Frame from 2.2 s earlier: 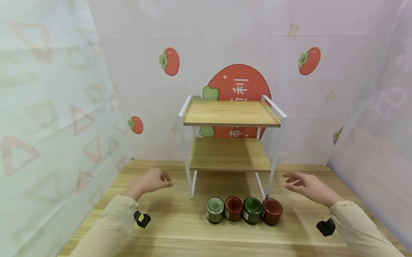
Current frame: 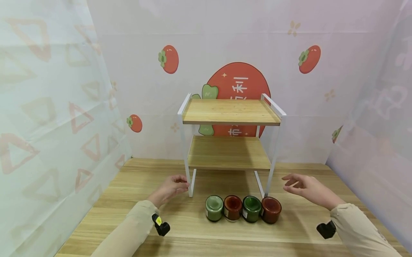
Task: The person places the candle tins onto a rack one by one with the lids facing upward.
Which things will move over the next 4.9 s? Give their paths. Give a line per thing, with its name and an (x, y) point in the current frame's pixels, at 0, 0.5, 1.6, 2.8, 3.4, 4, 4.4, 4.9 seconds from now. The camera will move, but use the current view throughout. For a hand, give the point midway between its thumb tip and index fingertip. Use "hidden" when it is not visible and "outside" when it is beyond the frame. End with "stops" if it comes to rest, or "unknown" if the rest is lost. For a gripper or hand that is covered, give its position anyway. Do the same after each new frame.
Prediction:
dark red candle jar with black lid: (271, 211) (271, 211) (271, 211) (271, 210) (271, 210) (272, 210) (279, 196) (271, 187)
right hand: (284, 185) (283, 183) (270, 204) (271, 211) (270, 212) (271, 212) (278, 197) (269, 187)

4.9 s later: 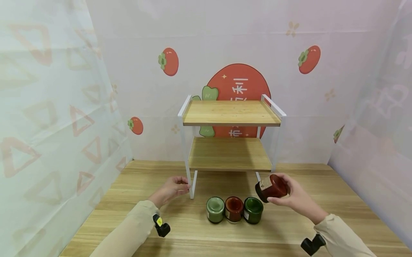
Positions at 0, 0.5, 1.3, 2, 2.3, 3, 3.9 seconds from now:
dark red candle jar with black lid: (272, 188) (268, 190) (263, 190) (262, 178) (263, 164) (248, 123) (216, 101)
right hand: (271, 189) (265, 188) (263, 186) (264, 174) (264, 159) (249, 117) (216, 94)

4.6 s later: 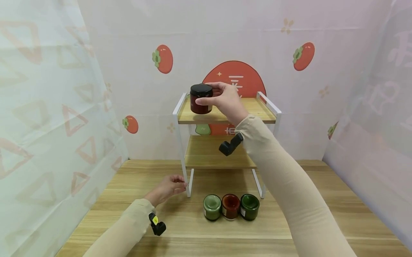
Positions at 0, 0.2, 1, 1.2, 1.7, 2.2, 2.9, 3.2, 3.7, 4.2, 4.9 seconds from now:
dark red candle jar with black lid: (202, 99) (199, 100) (195, 104) stops
right hand: (201, 92) (198, 92) (193, 97) (193, 98) (193, 99) (193, 99) (201, 89) (213, 98) (242, 132) (246, 172) (248, 197)

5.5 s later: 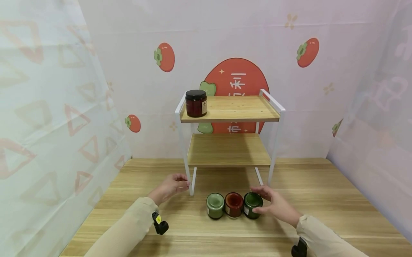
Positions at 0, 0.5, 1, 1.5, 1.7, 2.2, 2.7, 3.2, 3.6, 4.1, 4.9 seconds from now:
dark green candle jar with black lid: (253, 206) (253, 205) (253, 205) (253, 205) (253, 205) (253, 205) (256, 199) (256, 183) (255, 183) (255, 187) (254, 184)
right hand: (253, 201) (253, 203) (252, 205) (253, 208) (253, 208) (253, 208) (257, 203) (256, 185) (253, 183) stops

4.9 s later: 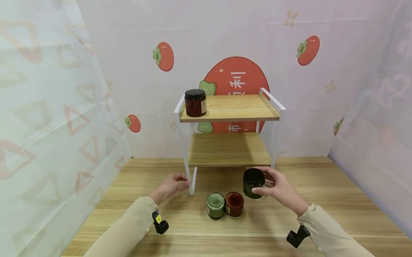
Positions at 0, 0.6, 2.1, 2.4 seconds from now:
dark green candle jar with black lid: (254, 183) (255, 173) (235, 97) (228, 93)
right hand: (254, 180) (255, 170) (235, 88) (228, 84)

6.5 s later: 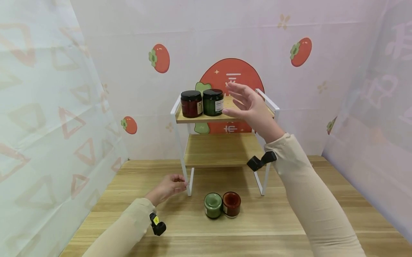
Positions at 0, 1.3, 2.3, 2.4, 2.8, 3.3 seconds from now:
right hand: (226, 97) (230, 167) (231, 198) (232, 199) (232, 203) (232, 204)

